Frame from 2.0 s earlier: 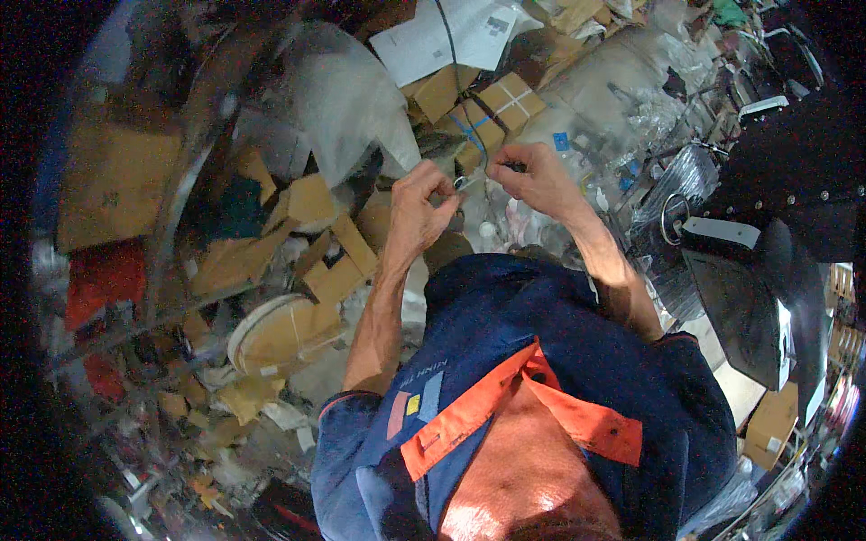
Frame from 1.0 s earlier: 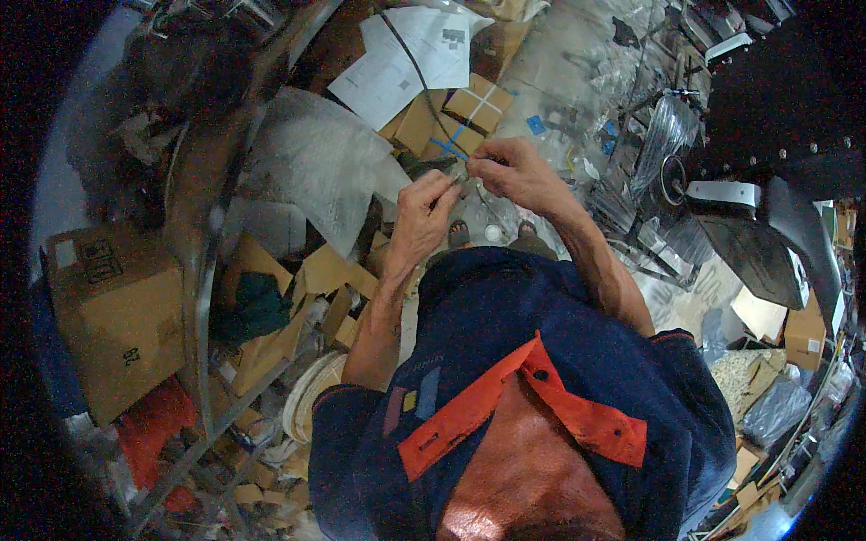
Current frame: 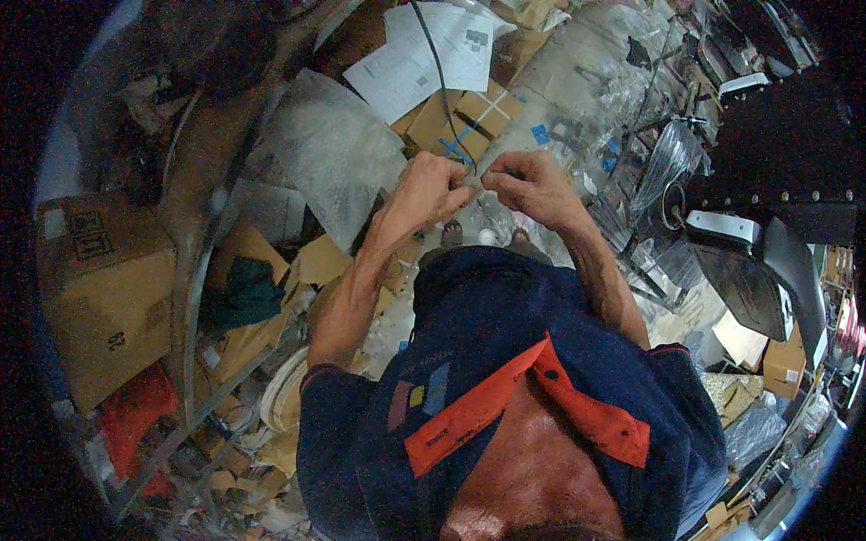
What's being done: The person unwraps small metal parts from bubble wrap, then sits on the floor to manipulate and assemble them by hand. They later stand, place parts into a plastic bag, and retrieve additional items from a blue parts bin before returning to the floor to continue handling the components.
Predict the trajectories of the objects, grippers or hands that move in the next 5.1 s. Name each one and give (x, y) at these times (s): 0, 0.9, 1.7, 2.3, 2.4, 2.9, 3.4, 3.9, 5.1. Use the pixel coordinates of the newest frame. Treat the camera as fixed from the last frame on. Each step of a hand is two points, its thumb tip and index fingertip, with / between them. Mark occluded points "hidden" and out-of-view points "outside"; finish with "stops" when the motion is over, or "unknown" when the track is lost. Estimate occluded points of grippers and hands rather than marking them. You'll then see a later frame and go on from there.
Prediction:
handful of small dark metal parts: hidden hidden (560, 148) (659, 68) (665, 63) (669, 19) outside outside outside
small shiny metal tool: (472, 184) (175, 180) hidden hidden hidden hidden hidden hidden hidden
left hand: (468, 186)/(454, 185) (154, 174)/(161, 175) (495, 177)/(499, 172) (639, 48)/(640, 49) (661, 43)/(661, 42) (676, 14)/(678, 12) outside outside outside
right hand: (488, 179)/(490, 186) (455, 150)/(453, 156) (570, 123)/(559, 136) (668, 60)/(658, 54) (673, 59)/(664, 53) (670, 20)/(663, 16) outside outside outside

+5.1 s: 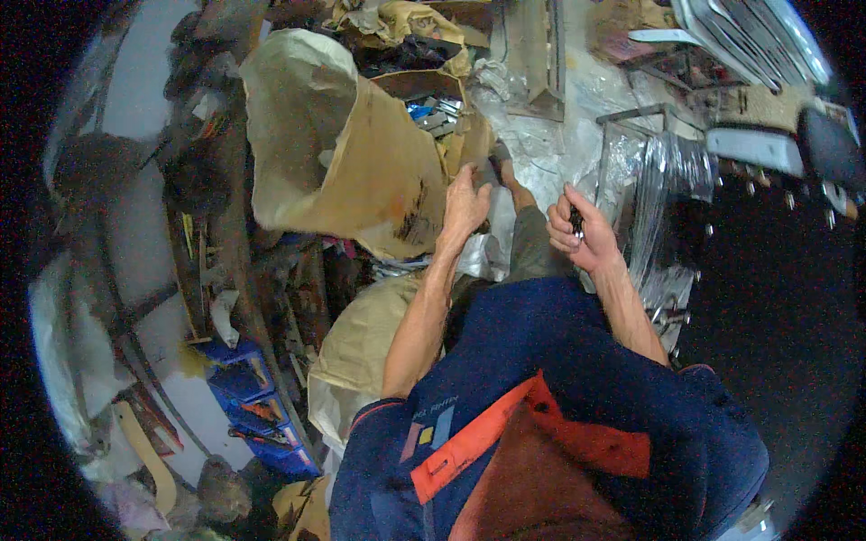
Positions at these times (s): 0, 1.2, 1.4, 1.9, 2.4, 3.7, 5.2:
handful of small dark metal parts: (576, 223) (602, 141) (597, 137) (581, 122) (533, 97) (568, 96) (424, 267)
tall brown paper sack with handwriting: (352, 156) (319, 228) (323, 226) (332, 244) (424, 206) (374, 157) (354, 167)
left hand: (486, 184)/(476, 166) (440, 155)/(433, 154) (447, 154)/(442, 151) (478, 160)/(463, 145) (345, 351)/(345, 351) (390, 148)/(389, 144) (311, 376)/(309, 369)
right hand: (572, 185)/(572, 216) (590, 120)/(595, 138) (586, 118)/(592, 136) (566, 109)/(579, 126) (513, 84)/(536, 99) (544, 67)/(564, 91) (388, 253)/(407, 275)

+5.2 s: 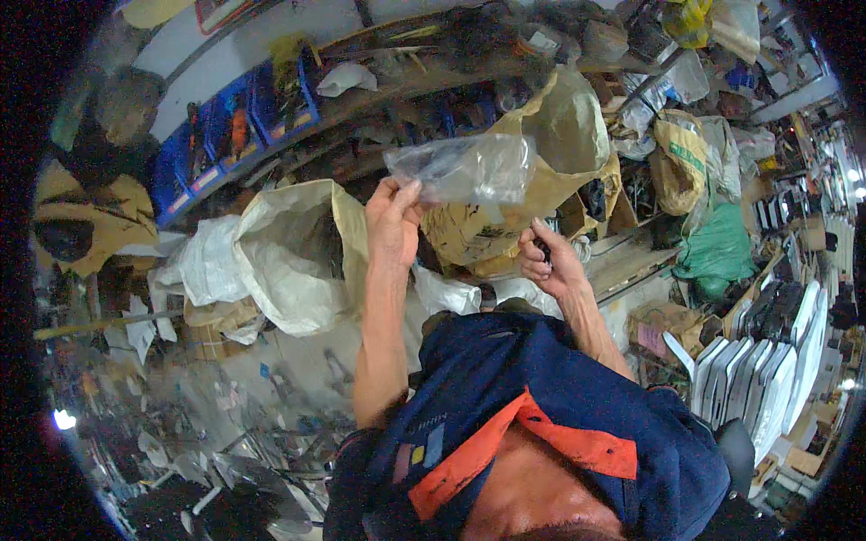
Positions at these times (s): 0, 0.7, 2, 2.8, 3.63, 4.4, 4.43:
handful of small dark metal parts: (543, 249) (513, 246) (274, 360) (221, 366) (193, 370) (200, 363) (201, 364)
clear plastic bag: (463, 169) (435, 254) (245, 363) (202, 355) (175, 361) (188, 359) (188, 360)
left hand: (409, 181)/(410, 178) (385, 265)/(390, 255) (241, 366)/(252, 343) (217, 365)/(214, 373) (180, 367)/(179, 368) (197, 368)/(196, 370) (197, 370)/(197, 371)
right hand: (542, 221)/(531, 240) (501, 220)/(492, 237) (258, 343)/(261, 352) (210, 354)/(211, 357) (181, 359)/(184, 362) (189, 355)/(190, 350) (191, 357)/(191, 353)

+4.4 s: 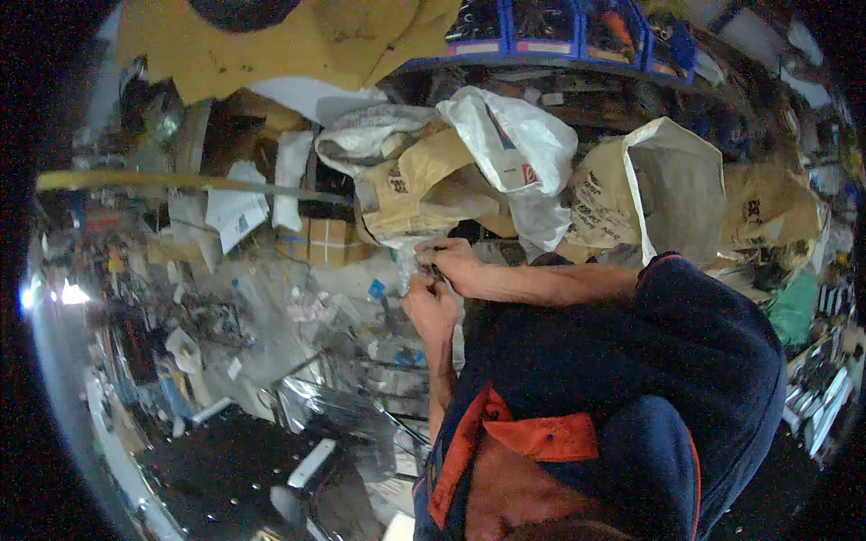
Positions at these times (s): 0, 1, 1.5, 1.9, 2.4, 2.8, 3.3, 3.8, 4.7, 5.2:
handful of small dark metal parts: (437, 273) hidden hidden (319, 325) (289, 310) (296, 295) (318, 281) (354, 301) (414, 330) (399, 333)
clear plastic bag: (413, 264) (332, 322) (320, 314) (302, 311) (289, 284) (296, 266) (314, 251) (403, 290) (392, 335) (378, 339)
left hand: (435, 282)/(433, 284) (339, 327)/(340, 330) (324, 322)/(325, 325) (294, 323)/(296, 327) (274, 332)/(275, 325) (294, 300)/(297, 293) (312, 288)/(318, 269) (419, 287)/(421, 276) (407, 343)/(409, 336) (389, 347)/(396, 339)
right hand: (419, 259)/(416, 252) (334, 308)/(335, 305) (321, 307)/(326, 299) (311, 311)/(303, 288) (285, 277)/(283, 287) (286, 255)/(286, 261) (299, 235)/(293, 239) (450, 411)/(406, 408) (434, 508)/(412, 495) (429, 389)/(418, 354)

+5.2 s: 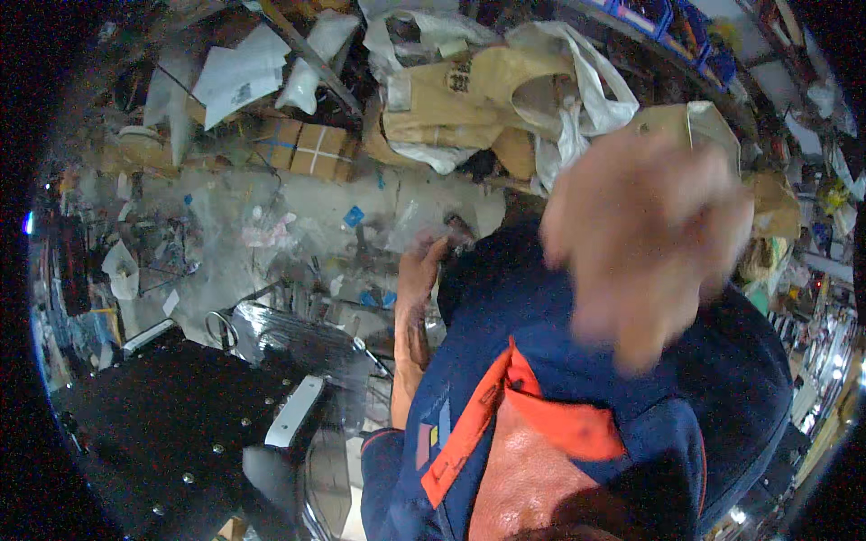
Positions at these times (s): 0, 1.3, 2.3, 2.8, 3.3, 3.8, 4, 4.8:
handful of small dark metal parts: (457, 227) (547, 122) outside outside outside outside stops
clear plastic bag: (426, 233) (524, 105) outside outside outside outside outside outside
left hand: (444, 242)/(446, 237) (541, 107)/(537, 107) outside outside outside outside outside outside
right hand: (618, 235)/(615, 187) outside outside outside outside outside outside outside

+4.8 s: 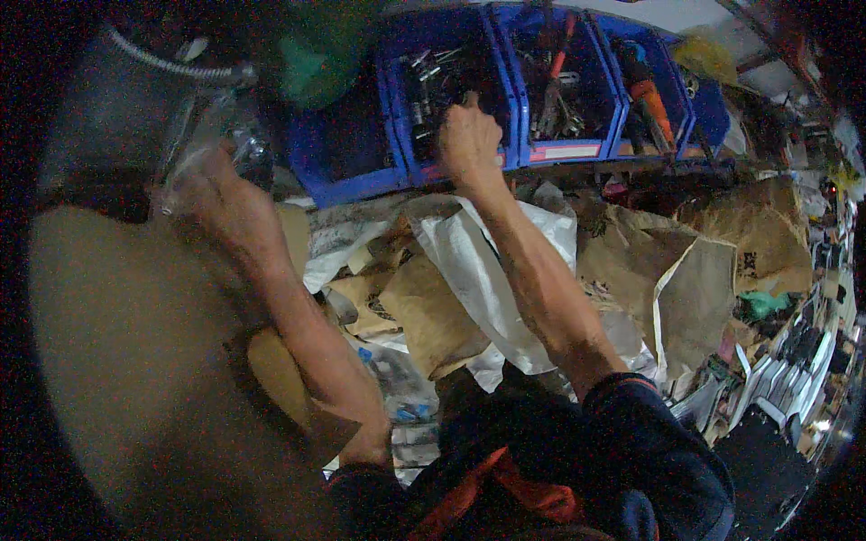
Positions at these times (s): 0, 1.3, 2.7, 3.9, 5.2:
clear plastic bag: (212, 146) (234, 120) (234, 112) stops
left hand: (217, 155)/(216, 140) (262, 136)/(234, 133) (267, 135)/(241, 132) (260, 132)/(232, 131) (269, 132)/(242, 128)
right hand: (450, 123)/(454, 122) (455, 120)/(462, 112) (445, 109)/(453, 99) (430, 95)/(431, 77) (458, 114)/(443, 107)

